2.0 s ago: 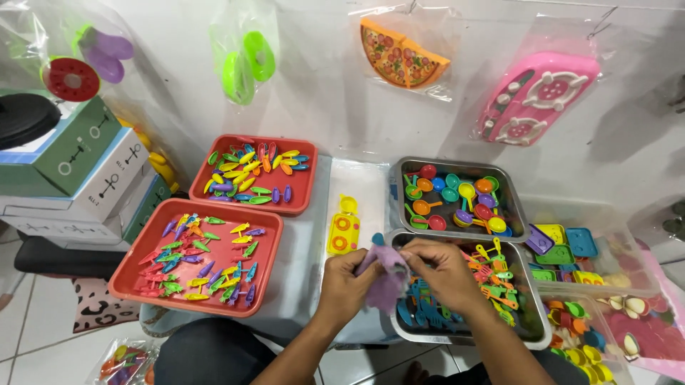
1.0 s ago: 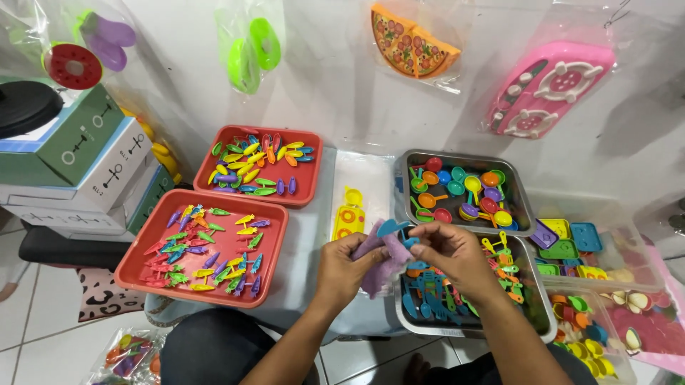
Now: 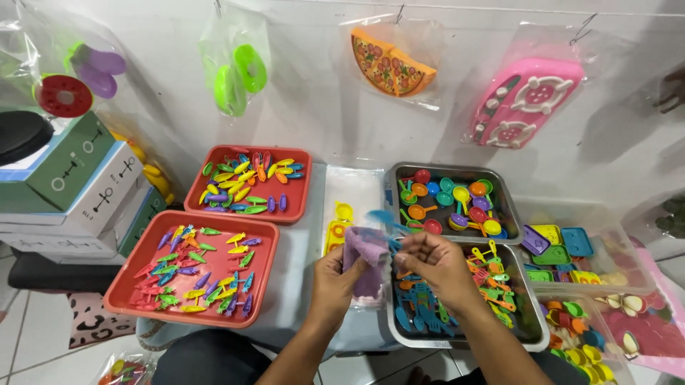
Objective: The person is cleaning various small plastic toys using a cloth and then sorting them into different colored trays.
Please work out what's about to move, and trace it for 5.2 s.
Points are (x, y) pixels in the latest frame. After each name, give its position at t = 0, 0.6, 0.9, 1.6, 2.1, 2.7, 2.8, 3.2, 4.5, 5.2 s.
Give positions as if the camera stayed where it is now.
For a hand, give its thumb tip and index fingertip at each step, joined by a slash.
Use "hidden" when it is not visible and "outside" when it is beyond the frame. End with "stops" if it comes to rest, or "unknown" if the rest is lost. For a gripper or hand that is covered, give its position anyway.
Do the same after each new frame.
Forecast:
purple cloth: (365, 260) (366, 258) (354, 252) (367, 259) (388, 278) (365, 252) (344, 243) (291, 229) (302, 229) (349, 242)
blue toy cutlery set: (390, 228) (386, 234) (380, 244) (356, 232) (413, 262) (401, 247) (409, 243) (373, 267) (315, 244) (315, 244)
orange toy pan: (418, 189) (418, 189) (418, 189) (418, 189) (418, 189) (418, 189) (418, 189) (418, 189) hidden (366, 237)
left hand: (370, 259)/(371, 253) (369, 258)/(372, 254) (352, 248)/(361, 245) (368, 255)/(375, 262) (386, 280)/(385, 282) (369, 249)/(362, 266) (340, 232)/(342, 244) (282, 214)/(298, 212) (283, 222)/(298, 217) (337, 242)/(354, 245)
right hand: (402, 261)/(404, 245) (396, 258)/(405, 233) (389, 266)/(405, 247) (392, 272)/(405, 264) (402, 256)/(397, 246) (422, 236)/(421, 229) (435, 230)/(434, 224) (398, 247)/(396, 237) (418, 196)/(415, 191) (379, 246)/(381, 228)

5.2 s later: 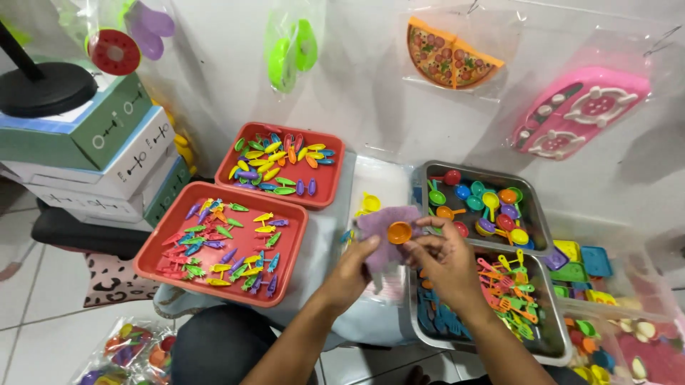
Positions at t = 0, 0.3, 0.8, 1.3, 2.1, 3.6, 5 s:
purple cloth: (382, 235) (398, 249) (407, 292) (390, 251) (397, 261) (390, 253) (369, 227)
orange toy pan: (400, 232) (408, 236) (402, 238) (394, 241) hidden (420, 237) (425, 233)
left hand: (369, 234)/(386, 239) (391, 256)/(400, 235) (398, 281)/(396, 275) (388, 252)/(391, 246) (400, 271)/(401, 250) (386, 257)/(398, 253) (366, 234)/(363, 203)
right hand: (410, 243)/(414, 225) (413, 252)/(415, 248) (419, 288)/(417, 287) (404, 271)/(404, 263) (412, 267)/(410, 249) (424, 254)/(430, 237) (437, 253)/(437, 240)

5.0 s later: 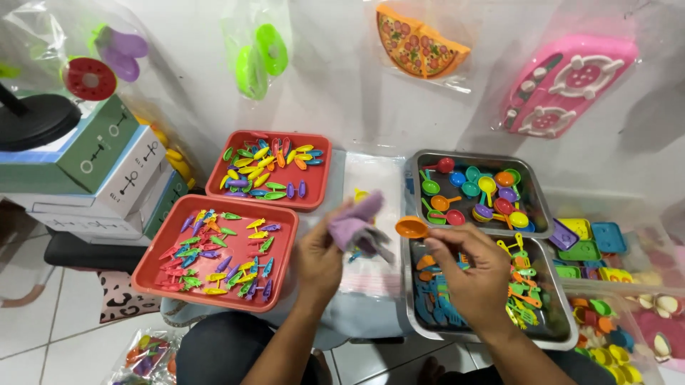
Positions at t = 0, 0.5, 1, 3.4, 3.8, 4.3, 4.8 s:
purple cloth: (359, 227) (397, 275) (384, 256) (326, 219) (408, 275) (449, 248) (466, 247)
orange toy pan: (412, 228) (406, 240) (399, 252) (389, 221) stops
left hand: (357, 233)/(351, 204) (390, 276)/(395, 246) (386, 257)/(386, 239) (323, 204)/(326, 201) (403, 282)/(403, 262) (327, 207)/(321, 195) (305, 176)/(296, 173)
right hand: (425, 246)/(424, 234) (422, 275)/(411, 266) (407, 270)/(404, 258) unknown

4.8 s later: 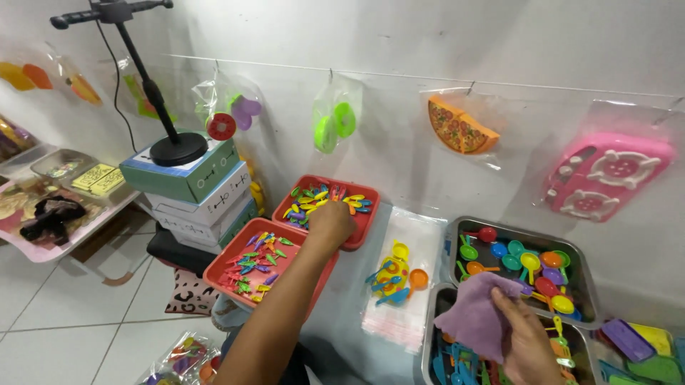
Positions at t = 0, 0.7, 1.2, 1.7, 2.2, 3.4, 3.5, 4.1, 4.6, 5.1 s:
purple cloth: (478, 312) (410, 291) (412, 307) (414, 311) (415, 313) (419, 311) stops
purple toy vegetable: hidden (388, 284) (399, 304) (400, 305) (404, 307) (411, 305) (408, 302) (420, 289) (427, 292) (427, 292)
left hand: (347, 223)/(341, 220) (399, 294)/(400, 277) (401, 313)/(410, 305) (405, 314)/(414, 302) (402, 325)/(414, 307) (406, 313)/(418, 300) (403, 308)/(415, 294) (401, 301)/(409, 295) (400, 302)/(414, 300) (393, 301)/(411, 300)
right hand: (500, 292)/(484, 286) (440, 294)/(413, 284) (416, 318)/(414, 298) (416, 322)/(414, 296) (420, 322)/(419, 300) (432, 304)/(429, 296) (438, 302)/(435, 292) (422, 306)/(422, 294) (424, 306)/(425, 296) (427, 302)/(425, 297)

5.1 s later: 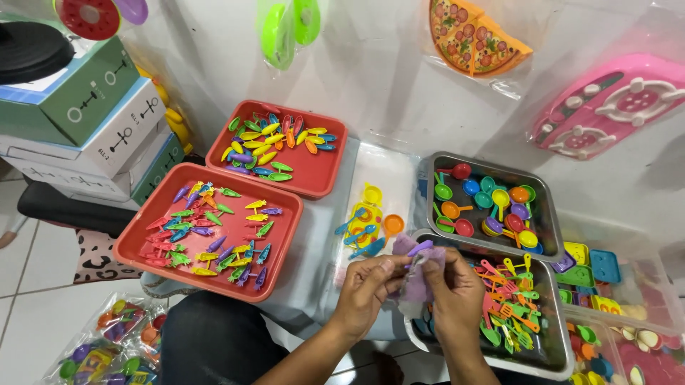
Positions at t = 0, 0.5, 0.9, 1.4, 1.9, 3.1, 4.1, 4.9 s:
purple cloth: (418, 272) (412, 278) (413, 275) (470, 253) (464, 248) (449, 259) (442, 265) (426, 261)
purple toy vegetable: (421, 247) (415, 250) (407, 248) (392, 232) (379, 218) stops
red toy carrot: hidden hidden hidden hidden hidden hidden (328, 241) (419, 262)
left hand: (389, 267)/(409, 262) (396, 271)/(406, 261) (403, 269)/(403, 255) (374, 226)/(373, 210) (268, 216)/(269, 207) (257, 231)/(239, 214) (331, 254)/(343, 229) (423, 267)/(441, 242)
right hand: (427, 264)/(424, 257) (413, 277)/(424, 259) (428, 261)/(420, 251) (493, 244)/(483, 232) (480, 235)/(472, 232) (464, 248)/(457, 241) (458, 255)/(449, 245) (438, 262)/(433, 243)

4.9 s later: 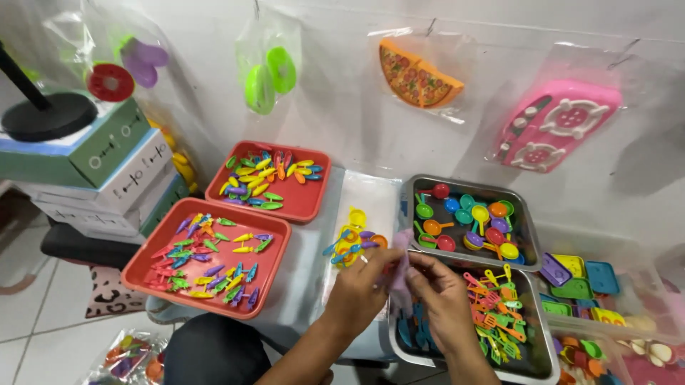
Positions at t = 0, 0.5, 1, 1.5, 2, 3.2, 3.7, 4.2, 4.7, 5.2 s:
purple cloth: (401, 274) (392, 284) (394, 287) (398, 285) (407, 267) (393, 279) (391, 281) (437, 255) (455, 271) (397, 185)
red toy carrot: (384, 272) hidden hidden hidden (389, 263) (397, 264) (394, 266) (348, 239) (360, 242) (360, 242)
left hand: (389, 277)/(400, 252) (372, 282)/(375, 252) (379, 285)/(380, 264) (380, 288)/(382, 264) (371, 272)/(366, 258) (378, 278)/(369, 261) (378, 279)/(371, 261) (344, 247)/(340, 220) (358, 255)/(353, 229) (338, 285)/(338, 264)
right hand: (411, 274)/(406, 257) (397, 283)/(396, 265) (397, 286)/(395, 274) (405, 281)/(401, 270) (426, 266)/(417, 260) (406, 275)/(403, 264) (400, 280)/(399, 267) (451, 253)/(448, 237) (450, 257)/(455, 247) (403, 186)/(433, 161)

